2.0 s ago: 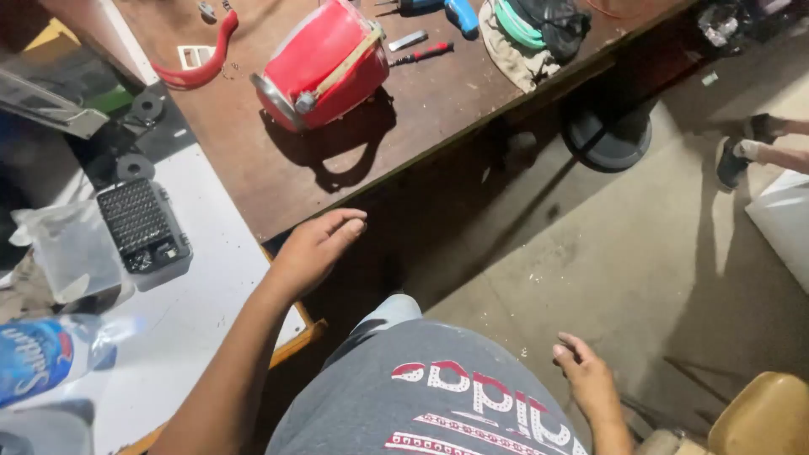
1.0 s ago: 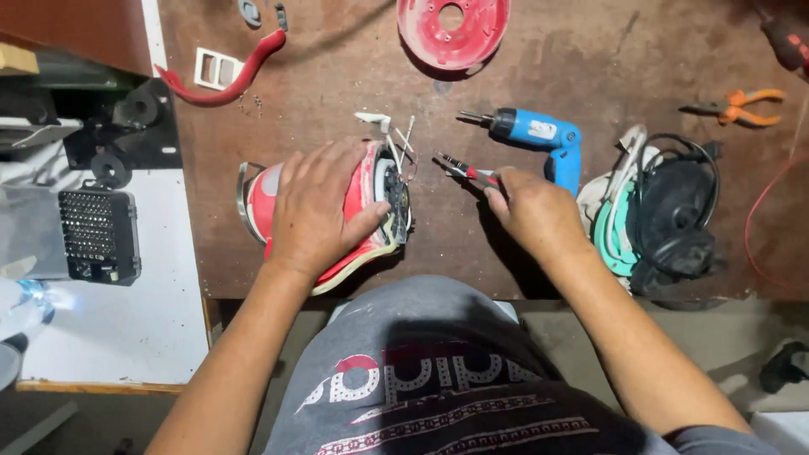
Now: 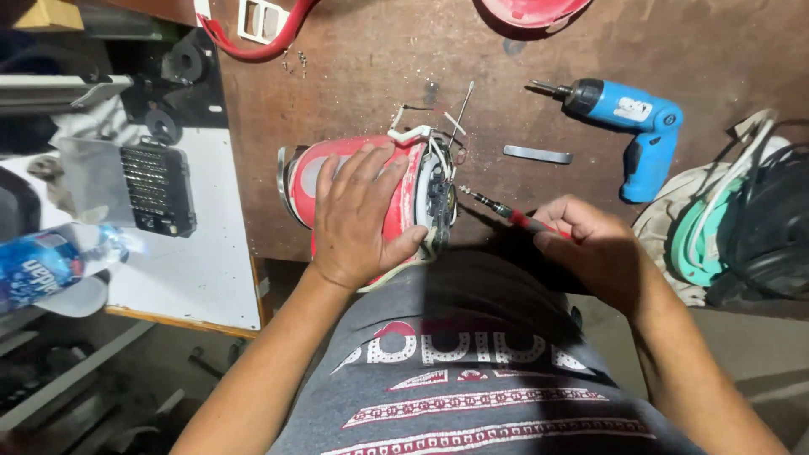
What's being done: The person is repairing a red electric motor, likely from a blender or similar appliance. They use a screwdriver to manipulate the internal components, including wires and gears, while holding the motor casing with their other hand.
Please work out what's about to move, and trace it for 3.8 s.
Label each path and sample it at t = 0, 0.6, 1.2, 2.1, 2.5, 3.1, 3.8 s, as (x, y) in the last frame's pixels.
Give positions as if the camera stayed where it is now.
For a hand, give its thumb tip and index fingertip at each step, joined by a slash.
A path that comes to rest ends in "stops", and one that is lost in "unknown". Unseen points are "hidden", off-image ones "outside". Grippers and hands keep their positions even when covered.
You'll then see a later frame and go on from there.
red electric kettle body: (369, 202) (398, 217) (413, 222) (419, 202) (418, 205) (416, 201) (411, 199)
red and gray precision screwdriver: (525, 221) (558, 224) (556, 227) (524, 204) (517, 196) (538, 216) (526, 216)
left hand: (427, 229)/(404, 163) (423, 273)/(392, 208) (424, 259)/(392, 206) (411, 186)/(400, 150) (414, 185)/(403, 151) (415, 179)/(410, 147) (415, 171)/(408, 141)
right hand: (542, 242)/(540, 238) (531, 236)/(513, 229) (530, 245)/(516, 251) (510, 212)/(498, 209) (507, 199)/(505, 210) (519, 225)/(510, 225) (510, 217)/(497, 233)

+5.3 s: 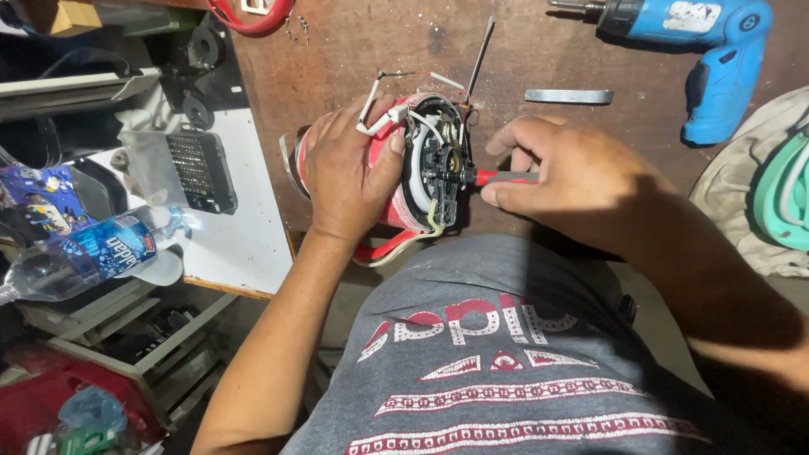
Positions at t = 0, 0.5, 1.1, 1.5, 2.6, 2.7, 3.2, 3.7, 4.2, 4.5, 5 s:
red electric kettle body: (386, 164) (385, 164) (384, 167) (384, 165) (360, 171) (360, 169) (330, 213) (318, 221) (301, 227) (294, 217) (289, 221)
red and gray precision screwdriver: (498, 178) (492, 180) (513, 182) (492, 160) (497, 141) (507, 132) (438, 187) (426, 203) (396, 251) (373, 274) (381, 266)
left hand: (397, 136)/(392, 102) (397, 136)/(392, 103) (397, 137)/(392, 105) (402, 140)/(393, 98) (409, 148)/(389, 95) (366, 146)/(357, 85) (307, 175)/(331, 122) (288, 183)/(325, 138) (265, 193)/(309, 151) (249, 180)/(300, 137) (249, 178)/(311, 148)
right hand: (490, 196)/(494, 162) (503, 171)/(507, 191) (513, 197)/(519, 192) (472, 186)/(473, 182) (474, 137)/(469, 141) (489, 138)/(485, 142) (428, 206)/(427, 208) (436, 239)/(446, 199) (413, 288)/(408, 250) (383, 313)/(388, 269) (389, 297)/(391, 256)

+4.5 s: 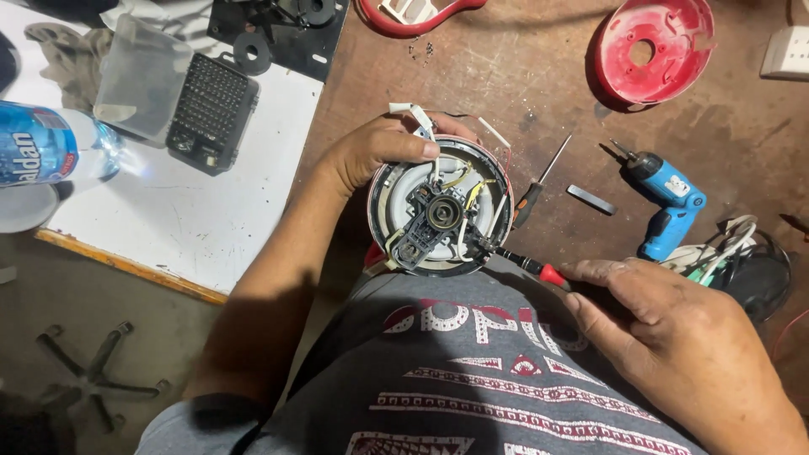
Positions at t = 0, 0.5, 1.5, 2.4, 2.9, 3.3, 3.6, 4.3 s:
red electric kettle body: (437, 206) (442, 207) (455, 212) (479, 206) (486, 204) (483, 202) (478, 194) (461, 189)
red and gray precision screwdriver: (554, 276) (553, 271) (579, 263) (564, 276) (561, 264) (555, 255) (562, 246) (567, 213)
left hand: (435, 156)/(475, 142) (449, 156)/(490, 156) (487, 154)/(515, 165) (521, 140)/(505, 158) (532, 148)/(510, 153) (530, 146)/(503, 154) (516, 130)/(506, 150) (485, 127)/(485, 135)
right hand: (571, 309)/(567, 275) (569, 297)/(561, 265) (597, 289)/(591, 261) (577, 306)/(583, 280) (581, 289)/(612, 302) (564, 275)/(593, 273) (592, 235)/(582, 231) (595, 236)/(530, 214)

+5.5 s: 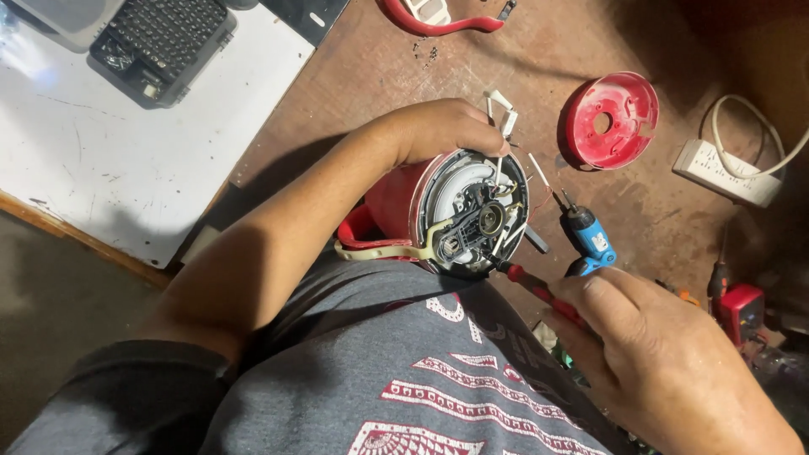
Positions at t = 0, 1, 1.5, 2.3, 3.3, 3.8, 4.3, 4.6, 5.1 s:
red and gray precision screwdriver: (541, 289) (536, 278) (546, 274) (545, 273) (551, 268) (560, 272) (561, 272) (562, 271) (557, 277)
right hand: (555, 327)/(565, 297) (562, 310)/(560, 287) (568, 306)/(570, 283) (584, 304)/(569, 270) (588, 284)/(616, 240) (587, 295)/(587, 257) (574, 294)/(626, 244) (556, 318)/(599, 247) (586, 309)/(590, 271)

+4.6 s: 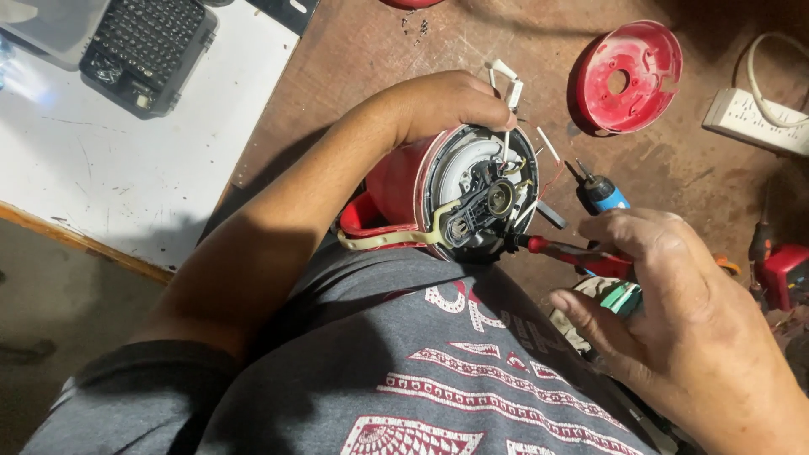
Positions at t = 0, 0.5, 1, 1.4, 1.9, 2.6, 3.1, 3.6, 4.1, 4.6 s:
red electric kettle body: (463, 190) (462, 190) (464, 189) (461, 189) (463, 189) (472, 186) (456, 194) (453, 212) (448, 220) (447, 205)
red and gray precision screwdriver: (569, 253) (568, 257) (594, 261) (602, 265) (647, 201) (546, 151) (635, 224) (557, 288) (527, 282) (606, 270)
left hand: (508, 124)/(486, 138) (509, 125)/(485, 137) (510, 125)/(488, 135) (508, 124)/(485, 136) (514, 122)/(480, 141) (499, 126)/(509, 130) (479, 138)/(495, 144) (472, 161)/(495, 162) (473, 163)/(495, 166) (464, 148)/(486, 146)
right hand: (565, 303)/(608, 224) (601, 289)/(604, 248) (626, 285)/(631, 268) (648, 286)/(661, 279) (705, 211)/(715, 215) (554, 163)/(561, 164) (683, 247)/(677, 235) (579, 311)/(585, 297) (539, 334)/(555, 317) (580, 277)/(563, 268)

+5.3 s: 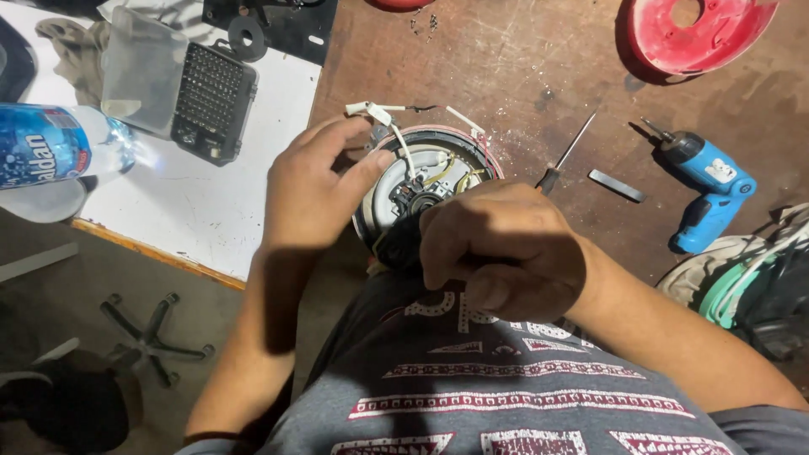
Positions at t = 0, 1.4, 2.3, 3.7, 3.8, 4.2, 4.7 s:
red electric kettle body: (426, 192) (420, 250) (424, 246) (408, 234) (407, 232) (404, 233) (395, 241)
red and gray precision screwdriver: hidden (369, 272) hidden (411, 302) (407, 295) (414, 293) (417, 331)
left hand: (388, 156)/(369, 124) (426, 268)/(416, 258) (431, 285)/(435, 260) (456, 288)/(439, 272) (433, 288)/(438, 270) (431, 289)/(437, 269) (425, 289)/(429, 255)
right hand: (473, 297)/(433, 282) (548, 183)/(518, 182) (386, 452)/(378, 436) (384, 446)/(365, 421) (375, 433)/(353, 396) (369, 429)/(388, 395) (392, 377)/(418, 348)

